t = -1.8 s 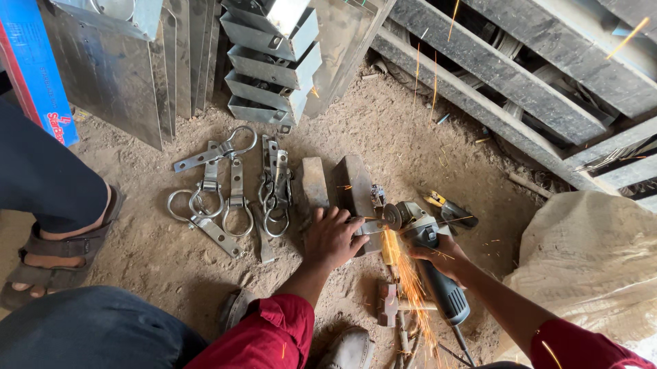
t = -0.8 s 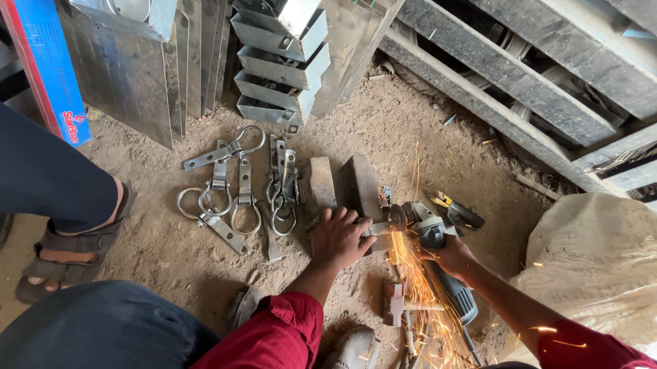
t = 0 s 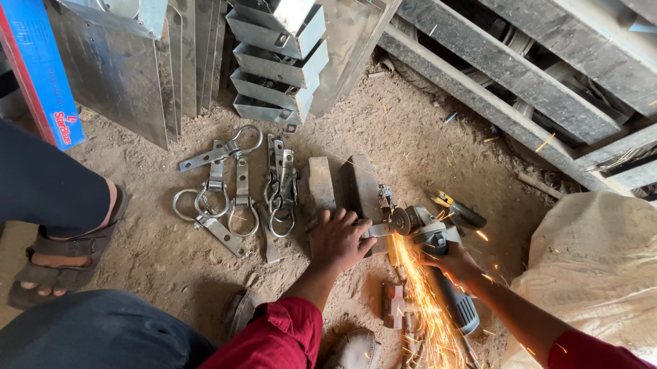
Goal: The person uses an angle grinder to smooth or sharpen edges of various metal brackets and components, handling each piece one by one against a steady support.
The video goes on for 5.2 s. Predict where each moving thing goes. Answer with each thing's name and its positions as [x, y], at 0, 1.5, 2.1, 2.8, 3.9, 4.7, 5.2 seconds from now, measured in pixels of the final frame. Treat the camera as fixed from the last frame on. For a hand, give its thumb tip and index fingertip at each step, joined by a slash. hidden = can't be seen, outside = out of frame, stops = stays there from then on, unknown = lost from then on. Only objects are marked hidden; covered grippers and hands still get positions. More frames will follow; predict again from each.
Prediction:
left hand: [374, 240]/[367, 221] [373, 239]/[366, 219] [373, 238]/[366, 219] [363, 236]/[350, 231] [357, 226]/[350, 228] [367, 237]/[364, 227] [368, 240]/[367, 223]

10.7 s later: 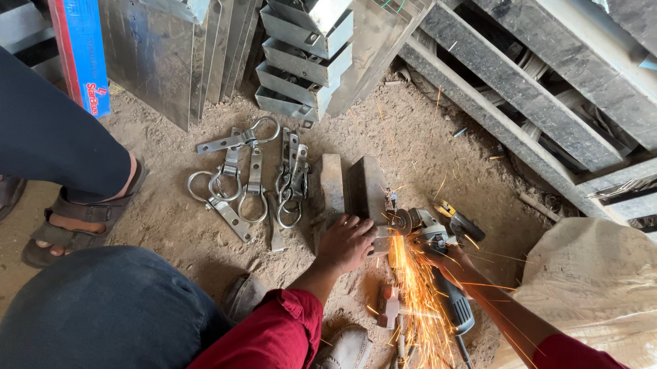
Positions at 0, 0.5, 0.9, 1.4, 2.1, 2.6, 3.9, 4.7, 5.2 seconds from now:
angle grinder: [438, 264] [439, 266] [442, 275] [443, 278] [440, 274] [450, 278] [452, 262] [453, 261] [446, 259]
left hand: [373, 247]/[374, 227] [374, 246]/[375, 226] [372, 247]/[375, 228] [372, 247]/[374, 228] [372, 248]/[374, 227] [374, 248]/[375, 232] [263, 186]/[249, 177] [370, 236]/[372, 224] [371, 235]/[369, 207]
right hand: [421, 258]/[424, 255] [425, 260]/[428, 252] [422, 269]/[432, 264] [423, 271]/[438, 265] [419, 267]/[428, 262] [432, 270]/[438, 270] [438, 252]/[446, 249] [439, 250]/[447, 248] [432, 254]/[445, 249]

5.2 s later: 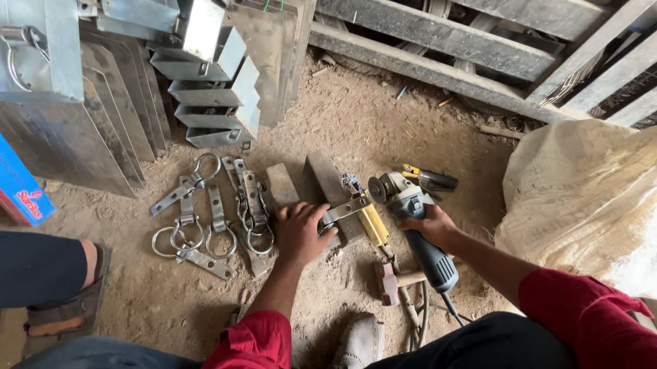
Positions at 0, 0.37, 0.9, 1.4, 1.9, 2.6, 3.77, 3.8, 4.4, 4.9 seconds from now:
angle grinder: [416, 225] [418, 231] [420, 237] [418, 241] [411, 235] stops
right hand: [400, 226]/[415, 216] [399, 231]/[412, 218] [401, 236]/[415, 225] [400, 237]/[414, 227] [391, 234]/[407, 220] [391, 235]/[406, 223] [390, 236]/[398, 231] [391, 236]/[399, 230] [392, 234]/[404, 227] [390, 235]/[403, 225]

